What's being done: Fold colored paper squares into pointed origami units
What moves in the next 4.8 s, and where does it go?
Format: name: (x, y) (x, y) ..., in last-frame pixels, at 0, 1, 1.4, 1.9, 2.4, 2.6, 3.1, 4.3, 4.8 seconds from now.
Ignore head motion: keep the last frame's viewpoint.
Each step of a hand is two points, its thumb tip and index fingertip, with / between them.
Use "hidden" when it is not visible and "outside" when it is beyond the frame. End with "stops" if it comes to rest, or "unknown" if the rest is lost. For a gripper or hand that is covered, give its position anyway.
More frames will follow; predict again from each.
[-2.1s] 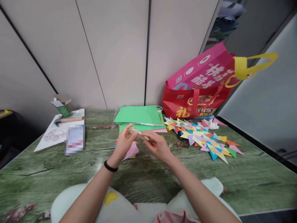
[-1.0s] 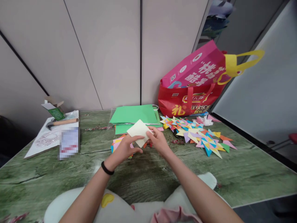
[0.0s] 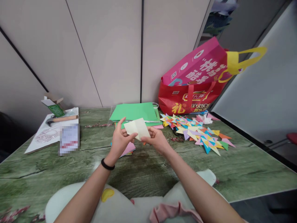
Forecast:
left hand: (138, 133)/(125, 118) (141, 137)/(139, 132) (140, 136)/(139, 132) (140, 136)/(138, 132) (140, 136)/(137, 133) (140, 136)/(137, 132) (140, 137)/(138, 133) (135, 131)/(130, 126) (132, 131)/(131, 128)
right hand: (141, 140)/(141, 131) (140, 141)/(141, 132) (140, 141)/(141, 132) (139, 140)/(141, 133) (139, 143)/(140, 132) (139, 142)/(140, 133) (138, 142)/(139, 135) (140, 143)/(137, 137) (137, 147)/(134, 144)

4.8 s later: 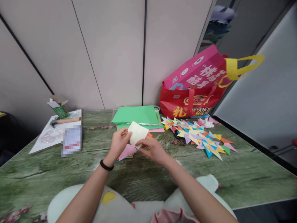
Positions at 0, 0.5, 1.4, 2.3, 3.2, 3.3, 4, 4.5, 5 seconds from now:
pale yellow paper square: (138, 134) (141, 128) (146, 138) (149, 134) (148, 135) stops
left hand: (134, 133)/(133, 131) (139, 136)/(135, 126) (143, 145)/(146, 136) (142, 138)/(141, 134) (141, 137)/(141, 134) (141, 137)/(141, 134) (140, 137)/(141, 133) stops
right hand: (139, 150)/(136, 146) (141, 140)/(142, 135) (144, 148)/(143, 142) (143, 141)/(143, 135) stops

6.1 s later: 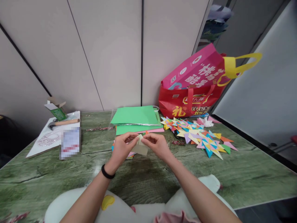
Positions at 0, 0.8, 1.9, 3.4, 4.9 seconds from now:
pale yellow paper square: (140, 146) (141, 138) (141, 149) stops
left hand: (140, 139)/(140, 137) (139, 139)/(140, 138) (142, 140)/(139, 137) (141, 140)/(142, 138) (145, 143)/(138, 131)

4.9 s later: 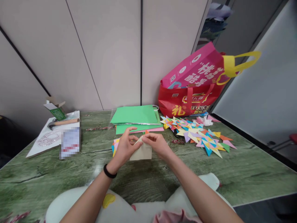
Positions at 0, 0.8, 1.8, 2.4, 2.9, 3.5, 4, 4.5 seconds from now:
left hand: (144, 142)/(138, 130) (145, 143)/(141, 134) (144, 140)/(141, 139) (143, 139)/(143, 140) (144, 141)/(141, 143) (142, 139)/(139, 144) (142, 139)/(141, 144) (141, 138)/(140, 142)

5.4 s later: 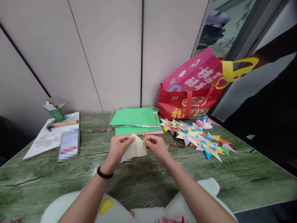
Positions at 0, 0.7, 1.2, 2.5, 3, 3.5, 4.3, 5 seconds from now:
pale yellow paper square: (136, 147) (142, 153) (142, 154) (143, 156) (143, 154) (143, 154) (143, 156) (142, 148)
left hand: (137, 138)/(136, 140) (142, 143)/(142, 148) (142, 144)/(141, 150) (143, 145)/(139, 149) (144, 145)/(142, 149) (144, 145)/(141, 149) (146, 147)/(142, 151) (141, 142)/(138, 146)
right hand: (143, 141)/(144, 144) (143, 139)/(144, 142) (142, 140)/(143, 143) (142, 142)/(143, 146) (143, 140)/(145, 146) (143, 139)/(145, 146) (142, 143)/(141, 142) (143, 143)/(142, 136)

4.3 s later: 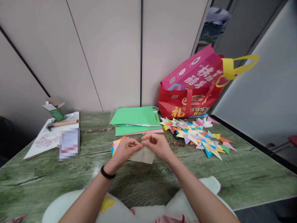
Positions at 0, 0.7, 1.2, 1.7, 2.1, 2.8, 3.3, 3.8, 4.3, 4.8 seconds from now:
pale yellow paper square: (143, 155) (142, 147) (142, 135) (142, 131) (142, 130) (145, 130) stops
left hand: (146, 146)/(142, 150) (141, 141)/(138, 145) (139, 138)/(136, 132) (143, 144)/(141, 135) (141, 142)/(141, 138) (141, 141)/(144, 137) (141, 141)/(143, 136) (140, 140)/(143, 136) (141, 141)/(143, 135) (142, 142)/(143, 135)
right hand: (142, 142)/(141, 141) (143, 142)/(142, 135) (148, 135)/(146, 134) (143, 141)/(142, 141) (142, 141)/(143, 140) (143, 140)/(147, 142) (144, 140)/(146, 140) (144, 138)/(146, 140) (145, 139)/(150, 140) (145, 138)/(150, 140)

